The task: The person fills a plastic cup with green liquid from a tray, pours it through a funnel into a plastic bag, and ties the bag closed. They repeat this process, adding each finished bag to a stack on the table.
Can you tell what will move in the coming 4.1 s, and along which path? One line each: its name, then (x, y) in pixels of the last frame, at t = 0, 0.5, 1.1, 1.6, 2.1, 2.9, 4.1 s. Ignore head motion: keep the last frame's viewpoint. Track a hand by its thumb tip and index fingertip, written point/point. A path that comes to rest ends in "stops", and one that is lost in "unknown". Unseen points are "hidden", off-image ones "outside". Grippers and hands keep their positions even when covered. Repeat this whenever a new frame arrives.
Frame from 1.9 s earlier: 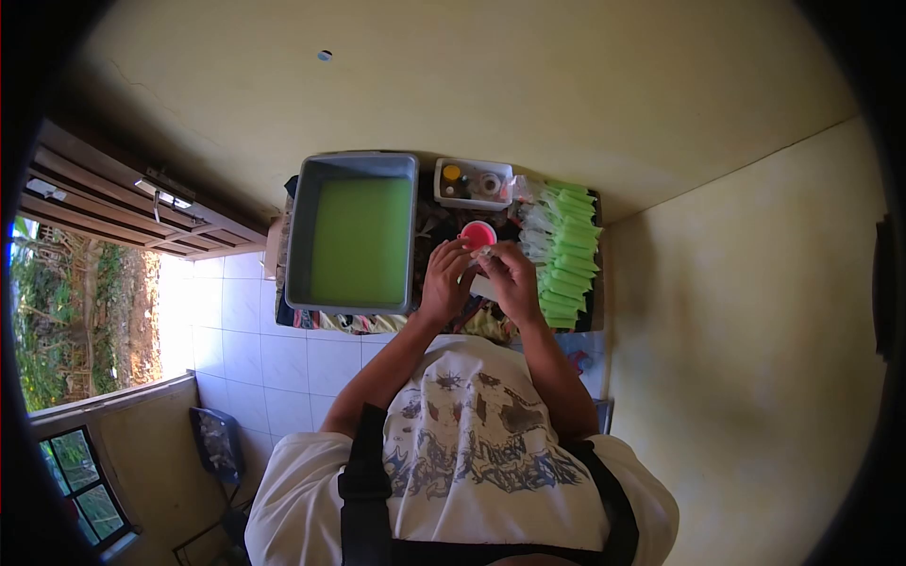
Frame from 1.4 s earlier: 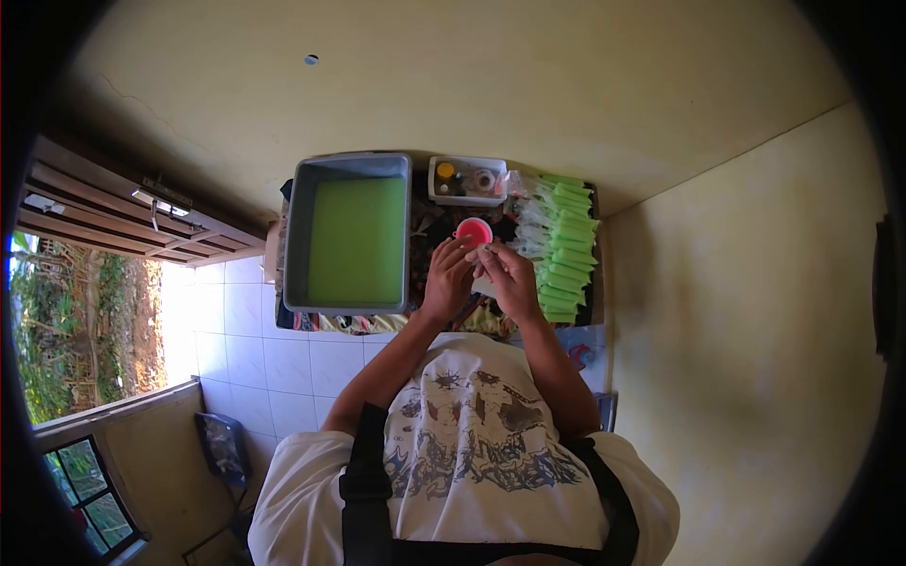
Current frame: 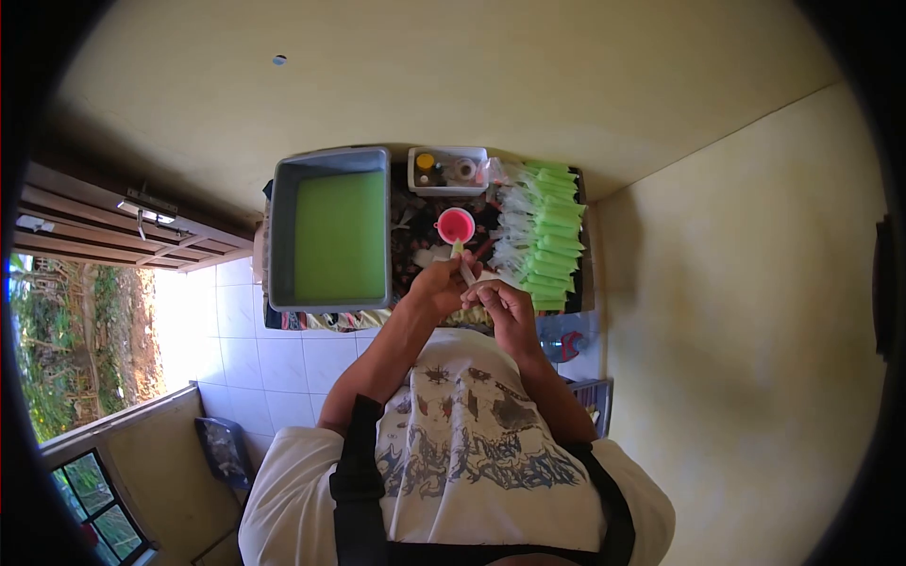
narrow clear plastic bag: (463, 265) (499, 245) (484, 239) (480, 232) (483, 246) (458, 252) (426, 236)
left hand: (451, 253)/(461, 253) (483, 253)/(475, 255) (476, 236)/(469, 243) (465, 245)/(468, 242) (482, 243)/(486, 231) (447, 228)/(450, 219) (422, 235)/(421, 225)
right hand: (482, 290)/(468, 299) (514, 227)/(504, 227) (487, 253)/(488, 249) (484, 230)/(488, 227) (480, 244)/(478, 227) (448, 236)/(447, 229) (433, 228)/(434, 226)

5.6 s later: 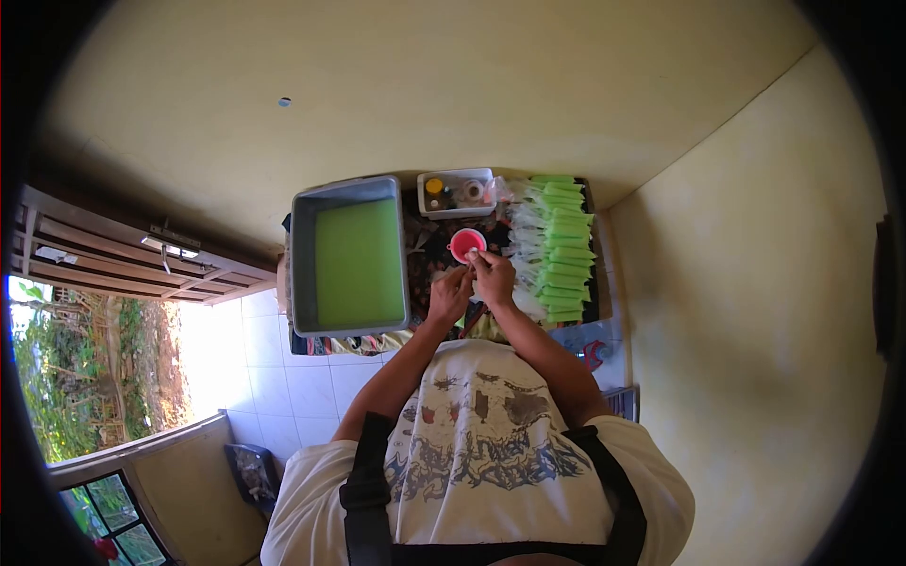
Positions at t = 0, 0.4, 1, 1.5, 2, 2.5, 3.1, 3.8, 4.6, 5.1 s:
narrow clear plastic bag: (470, 269) (468, 267) (470, 261) (473, 262) (470, 261) (495, 263) (485, 261) (468, 267) (465, 297) (475, 273)
left hand: (469, 273)/(471, 274) (466, 275)/(463, 277) (467, 267)/(468, 276) (471, 272)/(470, 280) (467, 273)/(466, 279) (492, 273)/(489, 282) (482, 273)/(482, 282) (466, 278)/(463, 287) (463, 260)/(471, 271) (468, 254)/(465, 262)
right hand: (469, 251)/(469, 251) (467, 246)/(470, 247) (470, 239)/(470, 240) (478, 236)/(474, 238) (471, 239)/(468, 239) (502, 235)/(499, 232) (493, 229)/(493, 227) (471, 236)/(468, 237) (476, 251)/(477, 255) (474, 283)/(472, 273)

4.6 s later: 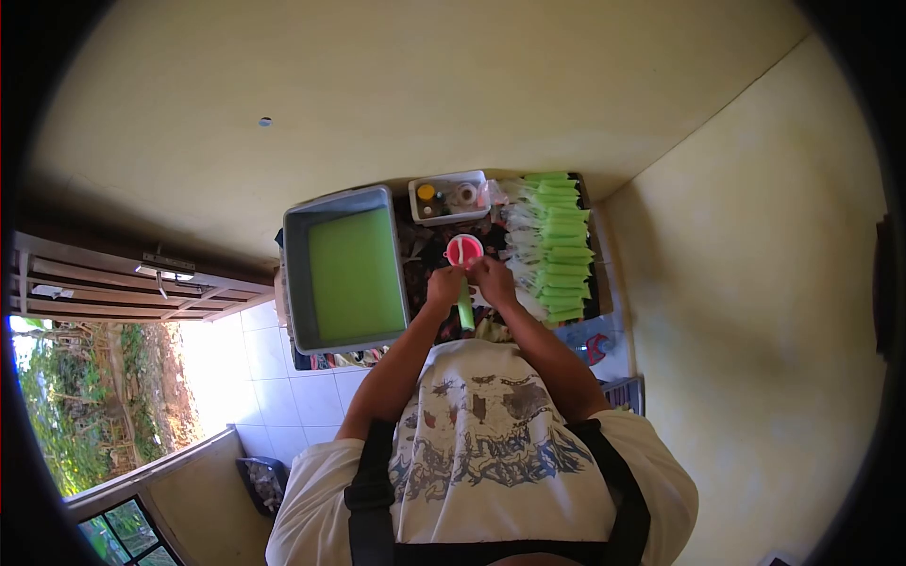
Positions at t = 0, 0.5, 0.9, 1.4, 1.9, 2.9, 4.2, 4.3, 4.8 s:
narrow clear plastic bag: (464, 304) (473, 280) (536, 261) (561, 241) hidden hidden hidden hidden hidden
narrow clear plastic bag: hidden hidden hidden (512, 300) (465, 292) (464, 292) (445, 279) (442, 282) (435, 283)
left hand: (460, 267)/(468, 277) (465, 261)/(462, 268) (491, 256)/(486, 259) (489, 274)/(486, 273) (453, 289)/(451, 284) (464, 299)/(464, 287) (441, 284)/(435, 281) (440, 285)/(435, 283) (431, 285)/(426, 282)
right hand: (473, 258)/(474, 261) (473, 290)/(469, 280) (538, 273)/(540, 254) (566, 250)/(563, 234) (471, 314)/(466, 301) (481, 293)/(481, 287) (465, 276)/(464, 264) (468, 276)/(467, 262) (471, 266)/(473, 260)

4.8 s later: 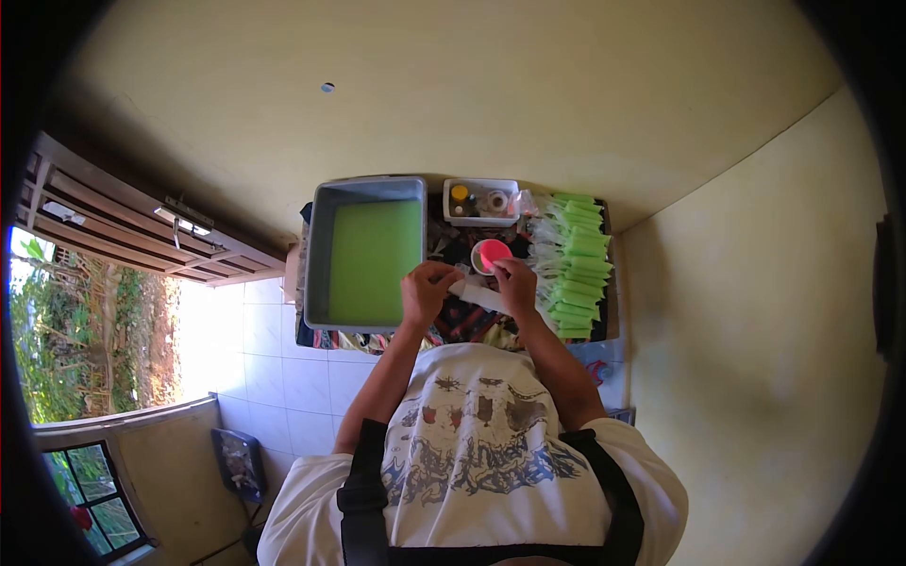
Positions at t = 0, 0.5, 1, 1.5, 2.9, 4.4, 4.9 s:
narrow clear plastic bag: (462, 275) (469, 277) (473, 278) (464, 277) (327, 291) (396, 276) (452, 265)
pink funnel: (494, 255) (508, 245) (508, 243) (485, 252) (312, 268) (396, 241) (450, 228)
translucent plastic cup: (483, 259) (483, 259) (483, 259) hidden (390, 224) (438, 218) (478, 208)
left hand: (459, 275)/(454, 271) (469, 271)/(467, 266) (473, 271)/(471, 266) (475, 273)/(458, 242) (320, 285)/(297, 268) (396, 264)/(384, 235) (445, 254)/(438, 216)
right hand: (494, 268)/(498, 262) (518, 269)/(520, 258) (513, 268)/(513, 255) (485, 273)/(484, 262) (387, 240)/(391, 195) (444, 250)/(447, 183) (500, 231)/(474, 179)

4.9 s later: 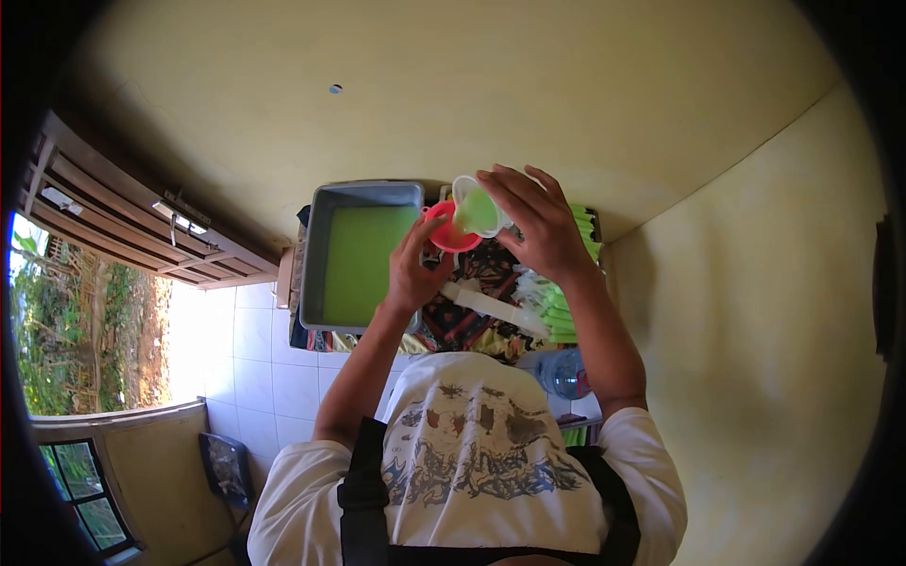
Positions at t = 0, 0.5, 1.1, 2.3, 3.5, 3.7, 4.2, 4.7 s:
narrow clear plastic bag: (453, 263) (452, 257) (415, 257) (329, 264) (460, 283) (465, 274) (459, 279) (471, 288)
pink funnel: (452, 228) (447, 219) (405, 220) (317, 238) (454, 237) (492, 223) (474, 257) (474, 255)
translucent plastic cup: (481, 207) (472, 197) (475, 171) (376, 252) (461, 257) (473, 258) stops
left hand: (446, 253)/(442, 215) (444, 243)/(436, 203) (404, 246)/(383, 210) (319, 255)/(290, 227) (456, 265)/(421, 219) (456, 263)/(430, 225) (455, 265)/(452, 254) (474, 260)/(471, 250)
right hand: (502, 229)/(481, 177) (491, 215)/(464, 174) (464, 192)/(505, 140) (379, 268)/(382, 230) (453, 262)/(476, 200) (481, 247)/(504, 194) (474, 269)/(491, 232) (466, 288)/(464, 278)

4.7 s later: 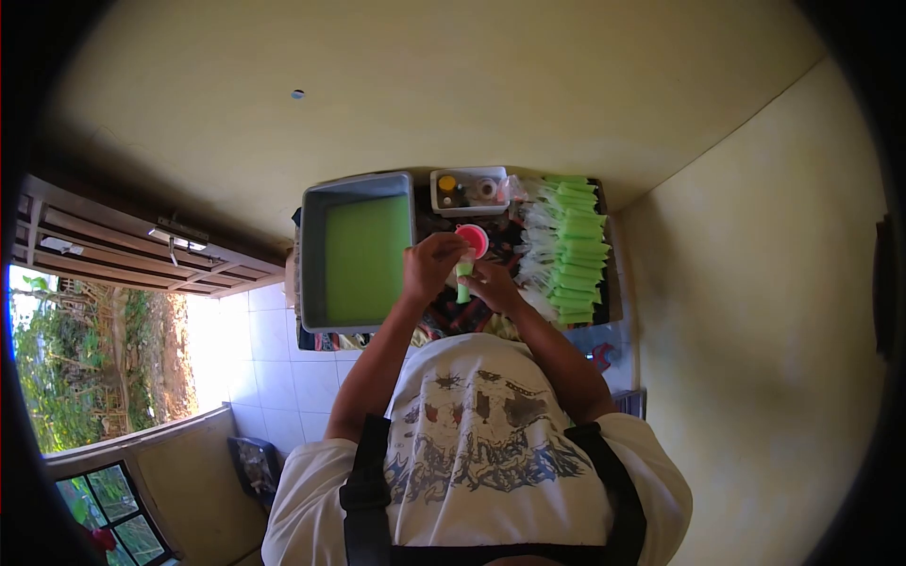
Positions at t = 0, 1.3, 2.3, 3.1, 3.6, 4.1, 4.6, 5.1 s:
left hand: (462, 251)/(459, 240) (449, 257)/(451, 251) (467, 273)/(462, 270) (469, 278)/(466, 273) (470, 275)/(470, 271) (470, 277)/(470, 274) (467, 282)/(467, 281) (470, 287)/(469, 284)
right hand: (460, 279)/(458, 268) (467, 269)/(469, 271) (466, 261)/(463, 263) (466, 267)/(461, 267) (466, 264)/(460, 266) (466, 263)/(461, 267) (466, 250)/(461, 258) (470, 245)/(463, 246)

